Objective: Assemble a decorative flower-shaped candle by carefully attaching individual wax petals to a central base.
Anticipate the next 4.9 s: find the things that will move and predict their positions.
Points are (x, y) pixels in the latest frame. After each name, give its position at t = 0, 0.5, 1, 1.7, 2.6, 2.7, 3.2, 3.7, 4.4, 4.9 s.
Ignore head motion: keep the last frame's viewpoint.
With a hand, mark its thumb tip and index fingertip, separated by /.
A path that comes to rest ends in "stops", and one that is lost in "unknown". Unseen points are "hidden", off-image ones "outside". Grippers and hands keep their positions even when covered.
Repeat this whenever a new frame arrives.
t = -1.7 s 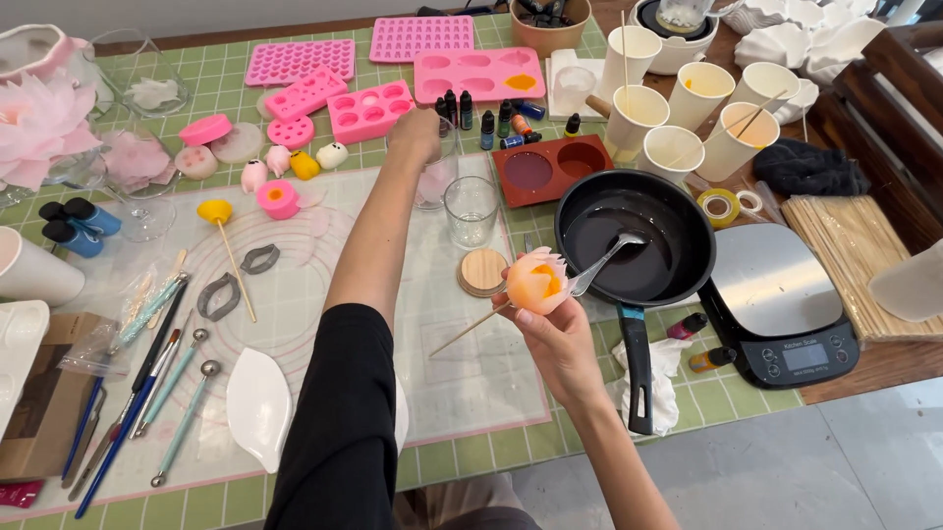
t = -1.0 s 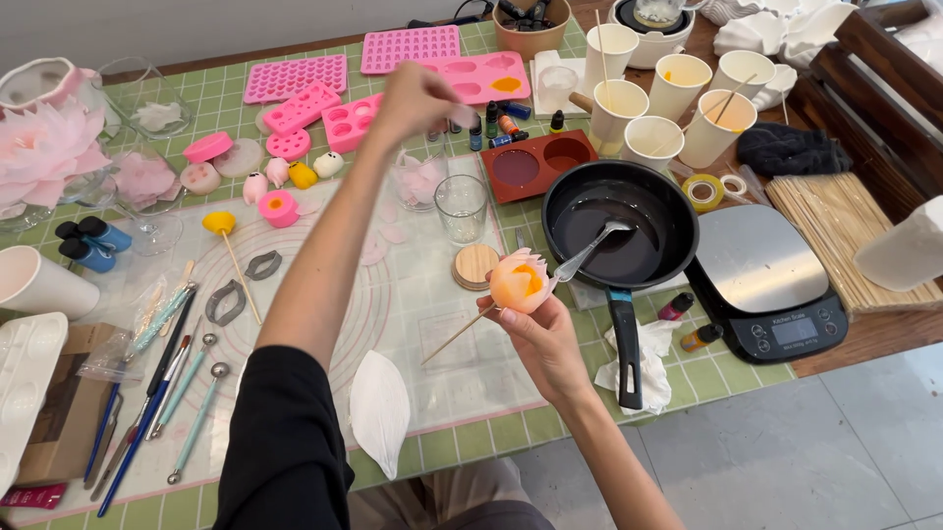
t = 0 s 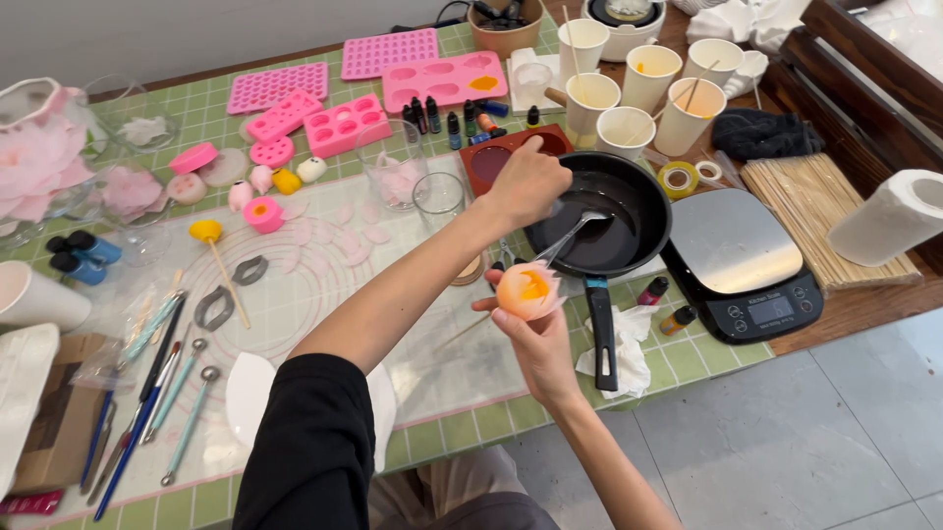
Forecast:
pink and orange wax flower on a stick: (528, 290) (508, 300) (458, 347) (437, 316) (438, 309) stops
pale pink wax petal: (551, 209) (459, 190) (448, 225) (430, 287) (417, 280) stops
left hand: (542, 194)/(542, 192) (447, 188)/(443, 180) (385, 296)/(378, 301) (416, 288)/(409, 285) (402, 255)/(412, 255) (410, 268)/(416, 267) (415, 272)/(417, 272) (415, 276)/(418, 272) (399, 276)/(412, 275) (411, 279)/(411, 273)
right hand: (498, 316)/(506, 275) (471, 335)/(511, 272) (418, 382)/(454, 307) (407, 352)/(443, 298) (405, 351)/(442, 283) (402, 351)/(438, 273) (400, 350)/(412, 294) (398, 350)/(414, 292) (398, 346)/(411, 285) (403, 343)/(418, 288)

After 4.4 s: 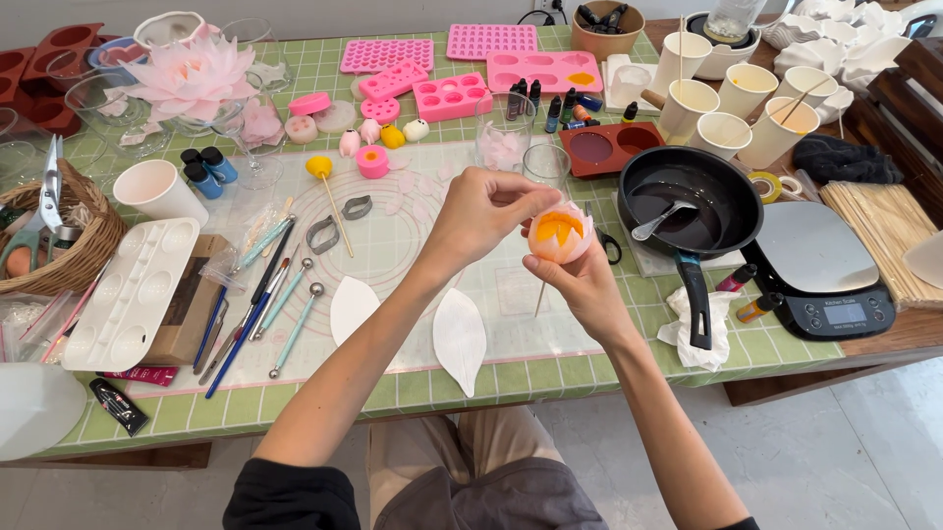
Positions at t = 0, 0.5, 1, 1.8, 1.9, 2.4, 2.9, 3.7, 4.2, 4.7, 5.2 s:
pink and orange wax flower on a stick: (560, 234) (558, 235) (557, 235) (555, 237) (556, 236) (561, 228) (581, 222) (563, 222) (554, 214) (488, 171) (539, 195)
left hand: (550, 194)/(552, 200) (552, 202)/(546, 202) (551, 202)/(547, 205) (550, 203)/(545, 205) (550, 203)/(545, 205) (541, 189)/(539, 203) (525, 244)/(549, 188) (554, 255)/(547, 180) (547, 248)/(546, 184) (501, 210)/(490, 156) (551, 234)/(536, 171)
right hand: (528, 261)/(540, 215) (529, 262)/(542, 221) (526, 263)/(537, 223) (524, 266)/(533, 226) (525, 264)/(534, 224) (534, 257)/(545, 213) (545, 245)/(559, 206) (542, 253)/(567, 187) (552, 262)/(578, 175) (604, 208)/(572, 194) (596, 209)/(581, 177)

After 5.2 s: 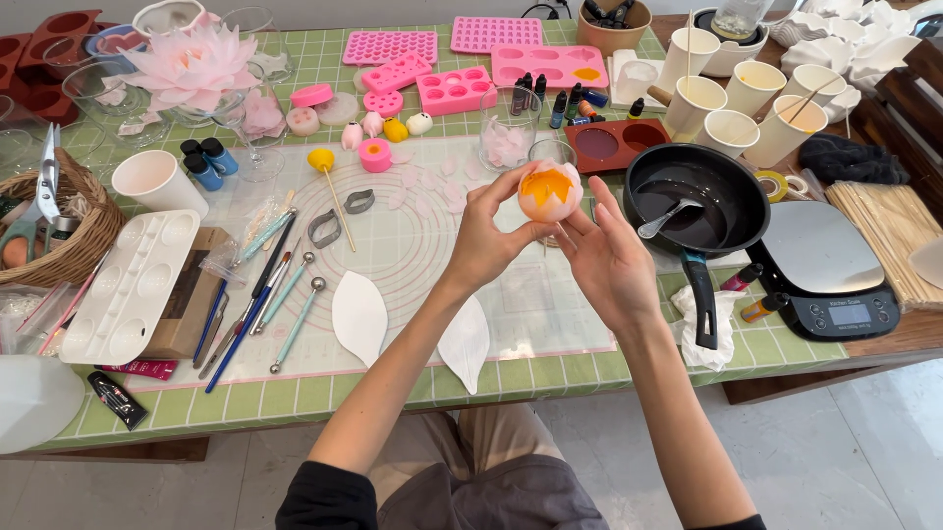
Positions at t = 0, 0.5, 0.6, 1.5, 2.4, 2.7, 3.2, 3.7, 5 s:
pink and orange wax flower on a stick: (548, 191) (564, 193) (567, 195) (637, 238) (642, 235) (632, 222) (619, 220) (622, 221) (642, 222)
left hand: (559, 231)/(545, 166) (568, 234)/(561, 173) (574, 234)/(568, 173) (633, 281)/(642, 207) (506, 101)/(508, 99) (511, 127)/(513, 110) (508, 148)/(515, 141) (517, 123)/(513, 115) (587, 86)/(605, 74)
right hand: (606, 207)/(590, 173) (624, 222)/(627, 197) (619, 227)/(624, 205) (628, 287)/(646, 202) (622, 264)/(629, 214) (623, 244)/(610, 211) (621, 240)/(599, 210) (624, 241)/(600, 211) (635, 244)/(620, 212)

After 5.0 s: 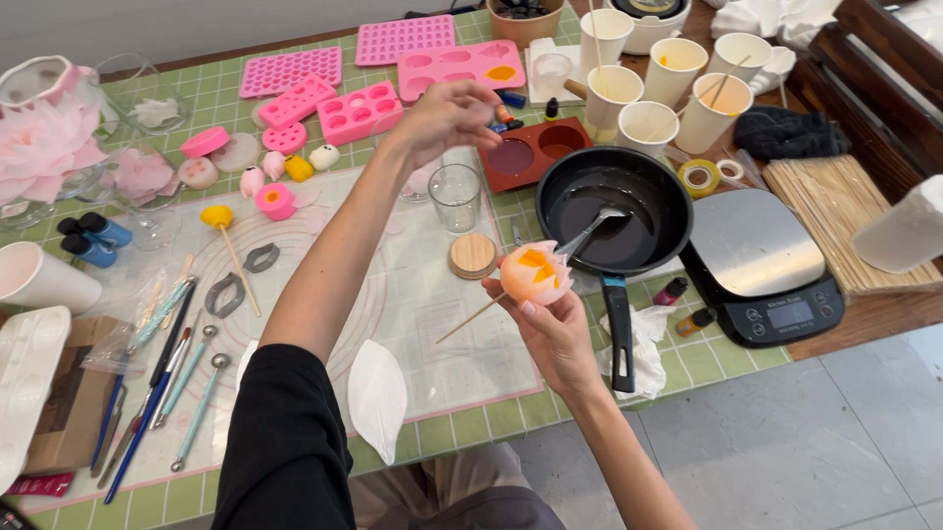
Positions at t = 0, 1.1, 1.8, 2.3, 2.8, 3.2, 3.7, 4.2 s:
pink and orange wax flower on a stick: (535, 274) (537, 286) (537, 302) (459, 336) (452, 327) (454, 319) (449, 312) (450, 307)
pale pink wax petal: (488, 116) hidden (500, 167) (409, 298) (419, 305) (430, 302) (434, 293) (433, 278)
left hand: (476, 111)/(495, 94) (565, 200)/(571, 196) (487, 161)/(475, 157) (401, 270)/(397, 274) (408, 294)/(396, 295) (431, 300)/(413, 294) (426, 284)/(419, 282) (427, 254)/(423, 267)
right hand: (524, 305)/(515, 260) (540, 306)/(515, 278) (508, 341)/(546, 274) (433, 375)/(463, 306) (426, 367)/(458, 301) (433, 360)/(461, 300) (432, 353)/(454, 301) (434, 350)/(458, 294)

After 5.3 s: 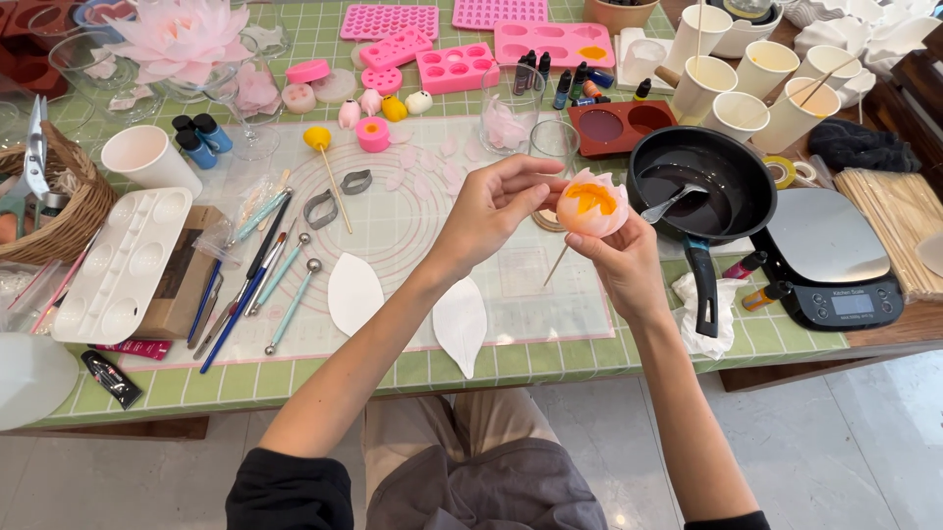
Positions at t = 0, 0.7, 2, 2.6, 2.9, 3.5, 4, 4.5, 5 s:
pink and orange wax flower on a stick: (592, 205) (594, 198) (593, 201) (598, 201) (610, 204) (631, 204) (616, 187) (620, 183) (633, 192)
left hand: (542, 189)/(562, 171) (598, 237)/(579, 129) (591, 230)/(582, 136) (598, 227)/(589, 135) (566, 190)/(555, 104) (509, 83)/(514, 81) (504, 132)/(493, 118) (510, 125)/(499, 114) (558, 46)/(550, 62)
right hand: (571, 239)/(577, 194) (573, 228)/(590, 179) (566, 230)/(566, 188) (572, 228)/(585, 173) (575, 235)/(585, 191) (610, 231)/(608, 188) (599, 206)/(596, 179) (599, 200)/(600, 171) (614, 207)/(608, 183)

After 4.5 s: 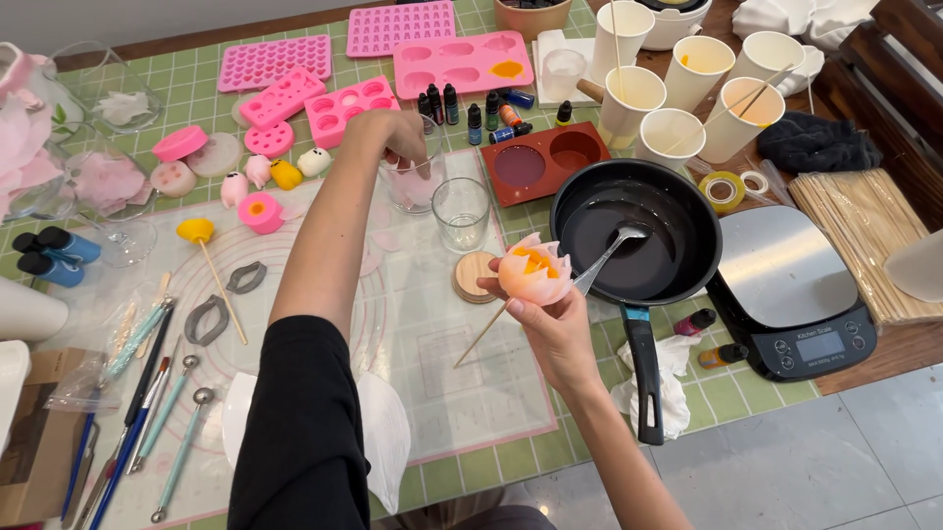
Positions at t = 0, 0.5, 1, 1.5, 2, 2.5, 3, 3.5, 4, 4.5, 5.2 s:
pink and orange wax flower on a stick: (535, 272) (551, 281) (554, 305) (558, 314) (576, 320) (560, 345) (508, 335) stops
pale pink wax petal: hidden (439, 109) (596, 198) (589, 202) (582, 206) (503, 265) (487, 314) stops
left hand: (420, 180)/(406, 168) (440, 106)/(435, 124) (594, 189)/(600, 182) (578, 213)/(584, 208) (567, 191)/(574, 190) (492, 249)/(486, 240) (475, 302)/(464, 299) (481, 306)/(479, 298) (492, 314)/(480, 304) (482, 293)/(473, 295) (485, 307)/(476, 302)
right hand: (511, 301)/(512, 256) (530, 308)/(523, 268) (546, 325)/(529, 296) (551, 336)/(527, 304) (548, 349)/(551, 302) (503, 365)/(564, 318) (457, 355)/(513, 315) (454, 359)/(516, 293) (451, 361)/(483, 318) (452, 365)/(473, 311) (451, 367)/(467, 318)

